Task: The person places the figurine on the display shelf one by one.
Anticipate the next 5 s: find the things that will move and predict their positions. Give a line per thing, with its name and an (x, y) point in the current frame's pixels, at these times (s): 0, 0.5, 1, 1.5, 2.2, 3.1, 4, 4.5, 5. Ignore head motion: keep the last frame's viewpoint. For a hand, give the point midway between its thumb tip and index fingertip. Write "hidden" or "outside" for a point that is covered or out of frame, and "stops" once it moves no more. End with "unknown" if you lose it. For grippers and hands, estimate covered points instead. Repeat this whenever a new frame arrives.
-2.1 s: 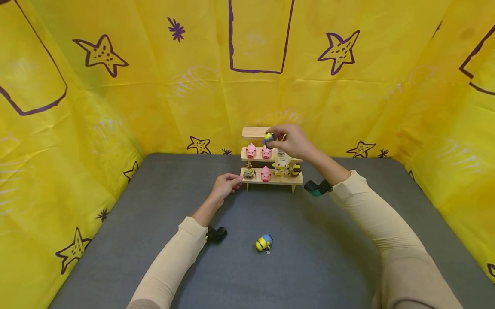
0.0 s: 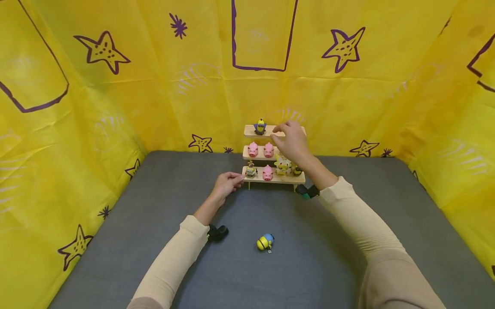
yellow and light blue minion figurine: (265, 242) (265, 242) (265, 242) (267, 242) (268, 227) (267, 230) (268, 214) (275, 187) (282, 162)
right hand: (269, 134) (267, 191) (261, 242) (262, 249) (263, 230) (261, 236) (259, 218) (268, 188) (277, 162)

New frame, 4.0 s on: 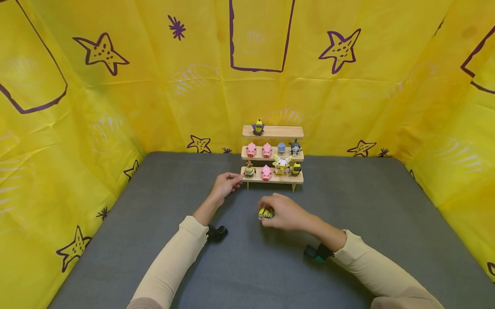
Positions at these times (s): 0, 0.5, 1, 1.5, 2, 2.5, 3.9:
yellow and light blue minion figurine: (266, 214) (274, 187) (280, 162) (282, 143) (281, 130) (277, 127) (278, 127)
right hand: (258, 218) (266, 188) (275, 162) (278, 143) (277, 128) stops

